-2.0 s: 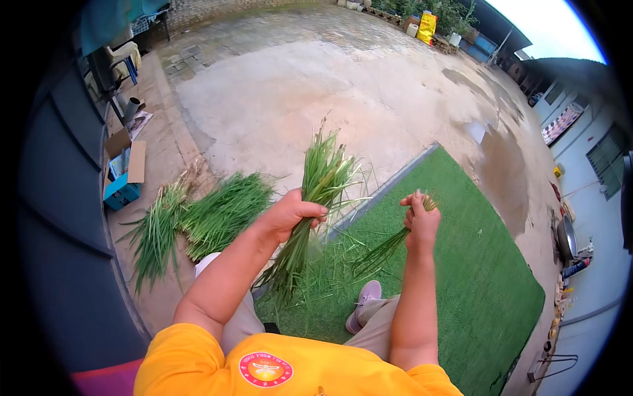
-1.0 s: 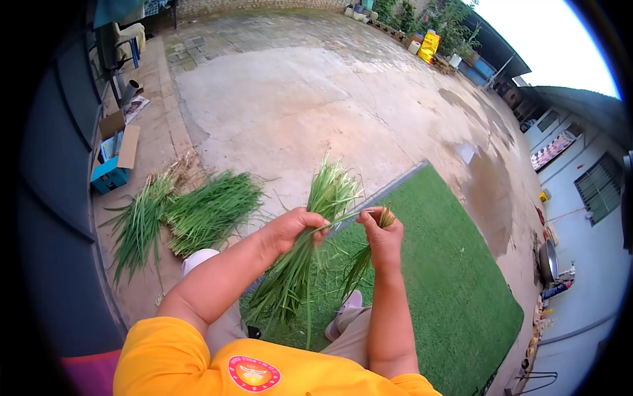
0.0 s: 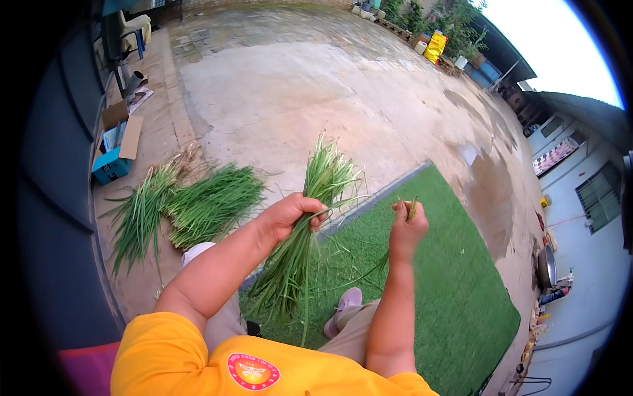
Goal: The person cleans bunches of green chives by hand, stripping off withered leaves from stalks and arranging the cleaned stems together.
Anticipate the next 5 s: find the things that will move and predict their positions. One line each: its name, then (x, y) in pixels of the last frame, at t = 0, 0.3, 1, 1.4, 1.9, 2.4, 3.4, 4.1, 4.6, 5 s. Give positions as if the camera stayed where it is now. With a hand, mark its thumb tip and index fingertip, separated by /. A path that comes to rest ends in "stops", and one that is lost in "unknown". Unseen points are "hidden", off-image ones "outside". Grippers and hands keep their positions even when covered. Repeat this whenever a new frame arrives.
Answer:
large bunch of green chives: (308, 220) (306, 219) (313, 212) (307, 202) (324, 225) (319, 227) (325, 230) (318, 226) (324, 225) (320, 229)
small bunch of green chives: (396, 243) (379, 245) (377, 242) (435, 246) (358, 232) (383, 241) (373, 244) (375, 236) (373, 242) (367, 247)
left hand: (324, 208)/(323, 208) (323, 207)/(322, 207) (331, 214)/(333, 206) (316, 211)/(316, 196) (332, 244)/(337, 227) (335, 238)/(339, 226) (339, 236)/(339, 232) (333, 222)/(335, 223) (336, 225)/(337, 226) (336, 223)/(341, 220)
right hand: (401, 205)/(404, 208) (377, 209)/(382, 202) (412, 206)/(402, 206) (478, 232)/(468, 228) (353, 224)/(357, 217) (386, 207)/(388, 205) (362, 212)/(363, 204) (367, 216)/(367, 215) (362, 216)/(361, 210) (351, 223)/(348, 211)

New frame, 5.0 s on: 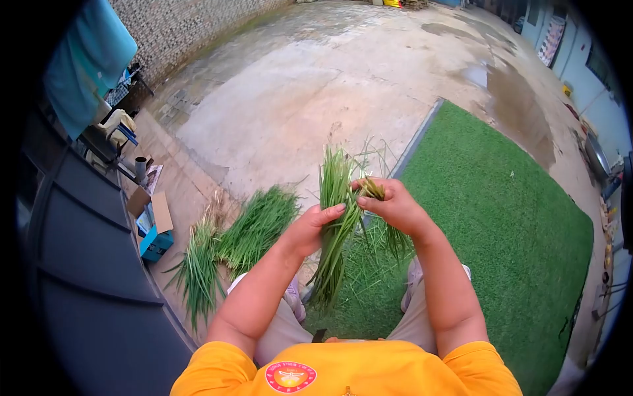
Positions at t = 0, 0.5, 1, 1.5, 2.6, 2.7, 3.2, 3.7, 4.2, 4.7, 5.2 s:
large bunch of green chives: (333, 220) (330, 212) (320, 211) (302, 201) (324, 216) (327, 218) (319, 205) (327, 204) (329, 211) (319, 207) (308, 199)
small bunch of green chives: (387, 218) (382, 215) (389, 220) (421, 217) (406, 203) (387, 215) (403, 208) (383, 229) (387, 209) (388, 211) (449, 188)
left hand: (344, 208)/(352, 202) (346, 210)/(351, 194) (334, 210)/(342, 194) (305, 188)/(311, 186) (328, 208)/(341, 200) (334, 212)/(346, 202) (326, 194)/(335, 192) (339, 196)/(343, 188) (340, 204)/(348, 198) (331, 200)/(334, 193) (322, 197)/(322, 181)
right hand: (359, 202)/(353, 191) (362, 208)/(349, 186) (366, 211)/(355, 192) (408, 180)/(411, 184) (385, 174)/(387, 164) (366, 181)/(364, 176) (431, 152)/(423, 155) (369, 185)/(369, 184) (363, 199)/(365, 200) (372, 185)/(374, 186) (439, 156)/(446, 146)

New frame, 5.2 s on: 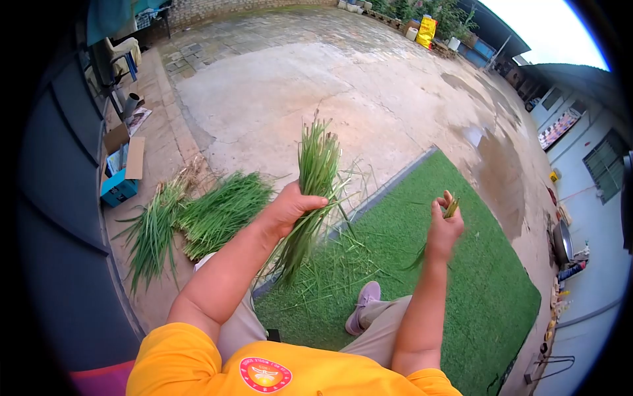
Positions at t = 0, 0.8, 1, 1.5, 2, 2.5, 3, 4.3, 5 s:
large bunch of green chives: (312, 200) (339, 211) (338, 210) (329, 207) (330, 210) (328, 208) (304, 184) (345, 220) (222, 159)
small bunch of green chives: (435, 230) (367, 244) (371, 238) (374, 240) (380, 230) (357, 239) (398, 239) (378, 245) (420, 246)
left hand: (328, 202)/(330, 187) (355, 220)/(357, 201) (353, 221)/(356, 200) (343, 218)/(347, 200) (346, 216)/(350, 200) (347, 211)/(350, 198) (311, 169)/(313, 164) (361, 227)/(359, 216) (230, 140)/(226, 136)
right hand: (437, 201)/(444, 194) (378, 203)/(375, 208) (393, 195)/(387, 201) (362, 206)/(364, 206) (403, 194)/(400, 197) (362, 198)/(359, 198) (439, 200)/(434, 200) (369, 206)/(370, 210) (454, 208)/(453, 210)

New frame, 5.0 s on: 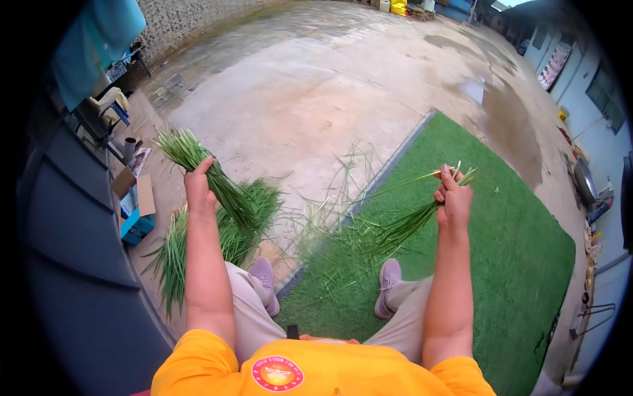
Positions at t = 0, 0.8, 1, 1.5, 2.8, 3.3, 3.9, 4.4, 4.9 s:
large bunch of green chives: (209, 176) (326, 212) (334, 215) (288, 189) (316, 206) (279, 191) (287, 198) (313, 205) (306, 198)
small bunch of green chives: (419, 215) (372, 207) (369, 204) (382, 212) (366, 226) (369, 230) (384, 210) (368, 217) (364, 219)
left hand: (210, 157)/(207, 155) (339, 211)/(344, 201) (348, 217)/(354, 204) (292, 170)/(291, 172) (336, 214)/(340, 197) (296, 191)/(296, 180) (295, 186)/(301, 180) (326, 199)/(329, 193) (325, 201)/(322, 193)
right hand: (447, 166)/(447, 169) (353, 181)/(355, 178) (347, 186)/(350, 185) (384, 173)/(383, 176) (344, 206)/(346, 197) (346, 216)/(344, 208) (399, 167)/(393, 168) (353, 181)/(354, 183) (345, 185)/(347, 190)

